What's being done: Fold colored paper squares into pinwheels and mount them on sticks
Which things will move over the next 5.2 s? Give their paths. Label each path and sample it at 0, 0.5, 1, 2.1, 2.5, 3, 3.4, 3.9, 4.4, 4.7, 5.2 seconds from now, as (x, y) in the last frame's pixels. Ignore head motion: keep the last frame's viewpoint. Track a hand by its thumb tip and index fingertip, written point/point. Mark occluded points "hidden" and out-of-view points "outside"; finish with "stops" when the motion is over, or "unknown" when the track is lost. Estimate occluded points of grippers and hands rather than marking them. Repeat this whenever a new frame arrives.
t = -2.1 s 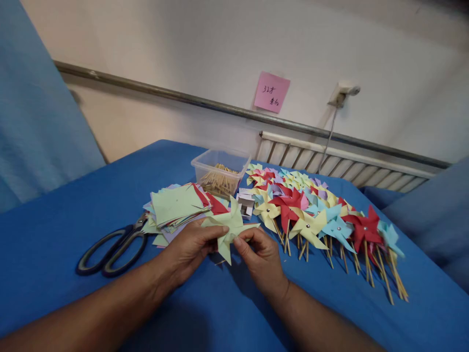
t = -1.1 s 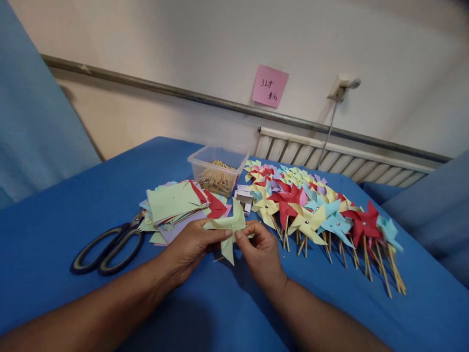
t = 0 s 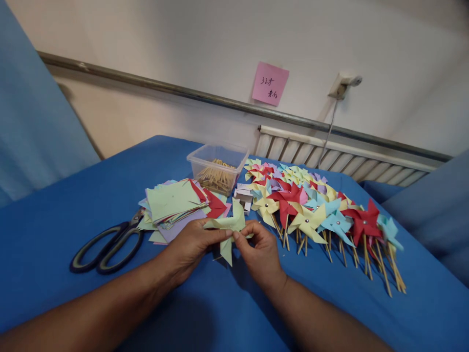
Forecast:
light green paper pinwheel: (232, 230) (231, 229) (233, 231) (211, 206) (213, 208) stops
left hand: (237, 231)/(239, 227) (234, 229)/(237, 224) (236, 236)/(233, 229) (211, 204)/(204, 206) (216, 207)/(206, 213) (215, 208)/(209, 211) stops
right hand: (235, 233)/(240, 242) (237, 232)/(245, 222) (237, 232)/(243, 222) (247, 220)/(243, 217) (233, 229)/(227, 226) (234, 227)/(231, 226) (233, 228)/(227, 225) (230, 230)/(223, 227) (233, 230)/(230, 223) (231, 228)/(225, 227) (233, 227)/(230, 226)

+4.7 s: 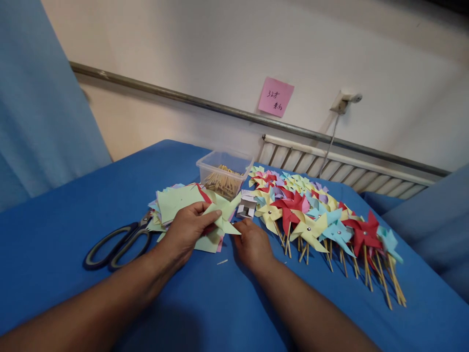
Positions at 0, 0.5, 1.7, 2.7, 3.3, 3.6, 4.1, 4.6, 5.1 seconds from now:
light green paper pinwheel: (223, 213) (223, 212) (223, 214) (224, 215) (225, 215) (224, 216) (231, 221) stops
left hand: (226, 212)/(220, 213) (226, 211)/(220, 214) (225, 213)/(218, 216) (227, 214)/(220, 216) (227, 214)/(219, 217) (227, 214)/(219, 218) (234, 223)/(228, 229) (235, 225)/(230, 230) (234, 227)/(231, 232)
right hand: (236, 232)/(230, 231) (238, 231)/(235, 231) (242, 232)/(236, 231) (244, 231)/(239, 233) (244, 231)/(243, 232) (245, 227)/(243, 228) (239, 231)/(235, 231) stops

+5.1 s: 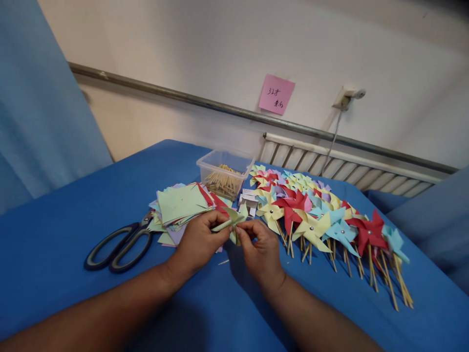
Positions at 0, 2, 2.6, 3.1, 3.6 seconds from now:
left hand: (235, 227)/(232, 232) (235, 231)/(240, 227) (237, 231)/(234, 236) (234, 225)/(227, 215) (235, 222)/(239, 228)
right hand: (240, 230)/(236, 231) (236, 228)/(240, 216) (237, 231)/(241, 224) (251, 231)/(245, 229) (245, 236)/(231, 231)

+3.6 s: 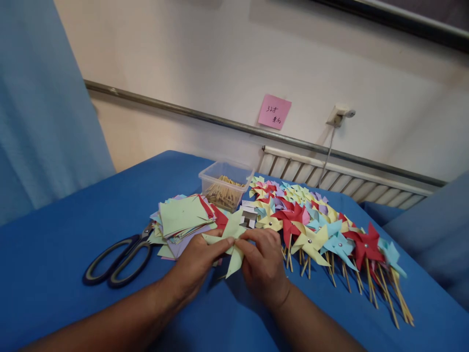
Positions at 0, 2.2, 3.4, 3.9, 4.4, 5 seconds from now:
left hand: (238, 235)/(241, 240) (237, 245)/(228, 253) (238, 239)/(236, 244) (238, 239)/(235, 246) (239, 241)/(238, 248) (241, 242)/(240, 245)

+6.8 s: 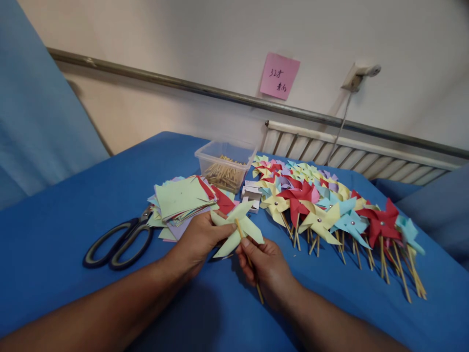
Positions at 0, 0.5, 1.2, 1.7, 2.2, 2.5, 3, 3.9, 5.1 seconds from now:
light green paper pinwheel: (237, 223) (237, 223) (237, 223) (235, 222) (234, 207) (234, 205) (243, 208) (242, 205) (376, 215)
wooden stick: (250, 262) (251, 262) (252, 259) (251, 257) (245, 237) (247, 238) (253, 254) (256, 246) (376, 250)
metal thumbtack: hidden hidden hidden hidden hidden hidden (243, 208) (242, 205) (376, 215)
left hand: (242, 224)/(236, 233) (244, 225)/(233, 233) (241, 223)/(232, 220) (237, 217)/(227, 214) (225, 204)/(227, 214) (216, 198)/(226, 212) (232, 209)/(228, 205) (238, 210)/(231, 215) (248, 213)/(242, 212)
right hand: (241, 237)/(238, 253) (241, 238)/(240, 253) (241, 235)/(241, 250) (238, 239)/(245, 246) (241, 234)/(247, 244) (243, 232)/(246, 244) (246, 231)/(246, 241) (241, 229)/(237, 238) (355, 248)/(356, 261)

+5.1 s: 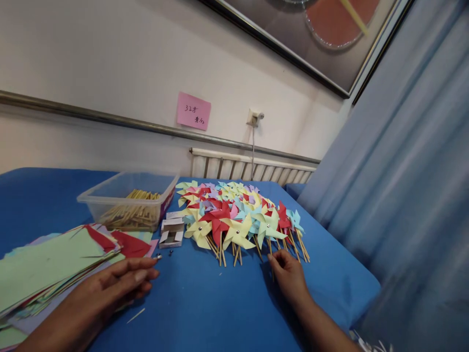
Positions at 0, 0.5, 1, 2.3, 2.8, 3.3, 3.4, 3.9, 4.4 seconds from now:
wooden stick: (271, 253) (268, 268) stops
left hand: (155, 265)/(154, 265) (165, 277)/(162, 273) (161, 289)/(159, 285) (140, 275)/(138, 274) (90, 268)/(85, 248) (92, 272)/(82, 257) (93, 271)/(82, 258) (80, 262)/(81, 269) (68, 268)/(68, 275)
right hand: (268, 255)/(273, 265) (273, 253)/(275, 259) (169, 289)/(166, 296) (155, 305)/(152, 309) (167, 285)/(158, 281) (150, 315)/(140, 316) stops

